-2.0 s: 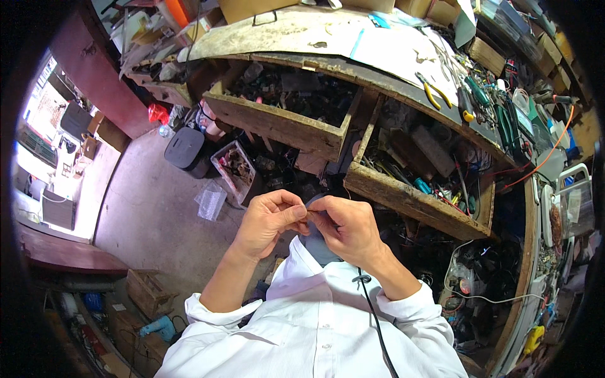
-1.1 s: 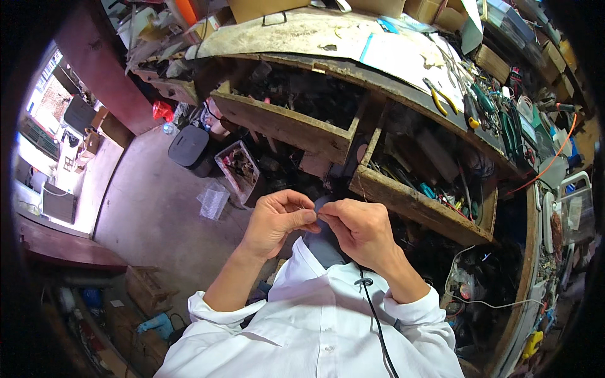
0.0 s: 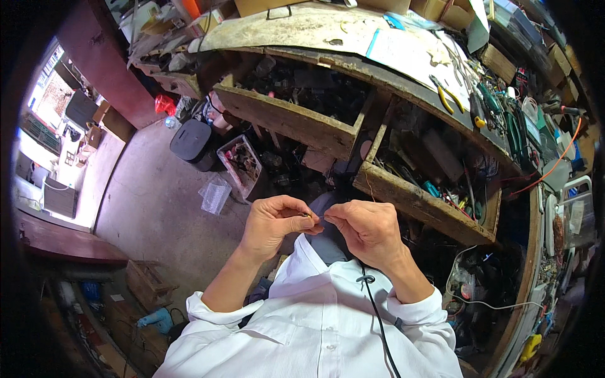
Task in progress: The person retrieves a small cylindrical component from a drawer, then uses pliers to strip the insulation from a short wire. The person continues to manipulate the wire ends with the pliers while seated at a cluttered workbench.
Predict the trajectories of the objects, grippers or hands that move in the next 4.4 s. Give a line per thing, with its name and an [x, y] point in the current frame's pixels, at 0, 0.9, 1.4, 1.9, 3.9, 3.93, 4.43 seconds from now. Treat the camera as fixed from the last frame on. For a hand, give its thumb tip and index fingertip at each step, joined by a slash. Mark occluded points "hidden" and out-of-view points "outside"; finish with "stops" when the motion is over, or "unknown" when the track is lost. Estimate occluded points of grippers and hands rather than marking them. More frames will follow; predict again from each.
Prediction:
yellow-handled pliers: [444, 94] [444, 94] [444, 94] [444, 94] [455, 99] [449, 105] [347, 187]
small coil of thin copper wire: [310, 217] [310, 210] [318, 218] [311, 201] [295, 165] [297, 166] [319, 172]
left hand: [310, 221]/[309, 213] [307, 207]/[304, 200] [312, 221]/[308, 215] [307, 206]/[311, 190] [286, 162]/[299, 157] [288, 162]/[301, 157] [309, 175]/[314, 165]
right hand: [333, 218]/[334, 214] [329, 209]/[329, 206] [336, 211]/[337, 207] [339, 206]/[342, 200] [455, 93]/[452, 103] [450, 100]/[447, 110] [353, 204]/[364, 198]

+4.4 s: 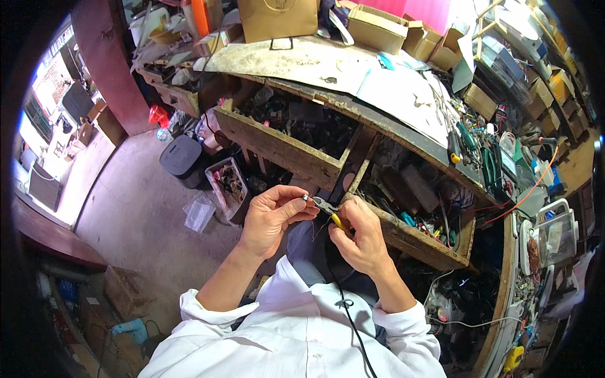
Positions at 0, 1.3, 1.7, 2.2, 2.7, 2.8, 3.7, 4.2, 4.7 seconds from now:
yellow-handled pliers: [332, 214] [323, 223] [327, 228] [327, 231] [325, 237] [323, 240] stops
small coil of thin copper wire: [307, 199] [306, 209] [309, 215] [313, 218] [310, 224] [308, 226] [303, 234] stops
left hand: [298, 201]/[303, 192] [304, 215]/[301, 202] [307, 221]/[304, 207] [312, 226]/[309, 209] [314, 232]/[305, 226] [313, 235]/[304, 229] [309, 243]/[301, 237] [306, 245]/[295, 242] [306, 241]/[296, 237]
right hand: [335, 229]/[346, 224] [328, 237]/[339, 234] [331, 236]/[342, 237] [323, 236]/[333, 244] [321, 240]/[333, 247] [319, 243]/[332, 250] [323, 255]/[335, 254] [328, 249]/[341, 250] [319, 253]/[334, 253]

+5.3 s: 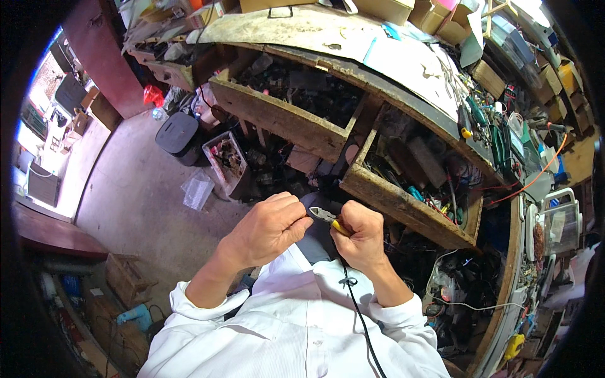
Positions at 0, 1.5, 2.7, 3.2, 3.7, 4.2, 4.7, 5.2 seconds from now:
yellow-handled pliers: [332, 220] [331, 212] [337, 216] [337, 218] [335, 216] [330, 218] [317, 222] [309, 215]
small coil of thin copper wire: hidden [306, 208] [310, 203] [311, 203] [309, 202] [308, 204] [296, 208] [282, 204]
left hand: [311, 224]/[299, 223] [306, 218]/[305, 206] [308, 210]/[307, 199] [310, 210]/[308, 199] [308, 209]/[306, 200] [306, 210]/[305, 202] [296, 213]/[296, 205] [281, 209]/[279, 201]
right hand: [334, 228]/[351, 229] [333, 219]/[348, 219] [338, 220]/[354, 224] [338, 224]/[354, 227] [333, 226]/[348, 227] [327, 230]/[341, 230] [319, 230]/[333, 232] [314, 228]/[324, 227]

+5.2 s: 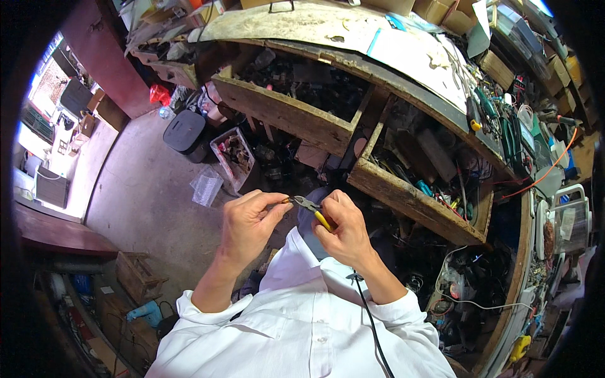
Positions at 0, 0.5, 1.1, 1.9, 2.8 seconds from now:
yellow-handled pliers: [315, 211] [318, 215] [327, 215] [334, 217] [334, 213]
small coil of thin copper wire: [286, 200] [295, 204] [305, 208] [313, 207] [304, 199]
left hand: [286, 206]/[284, 198] [296, 209]/[294, 201] [298, 209]/[298, 202] [304, 214]/[302, 198] [301, 206]/[304, 192]
right hand: [320, 225]/[330, 223] [317, 228]/[330, 227] [330, 223]/[344, 224] [329, 219]/[346, 226] [329, 228]/[344, 230]

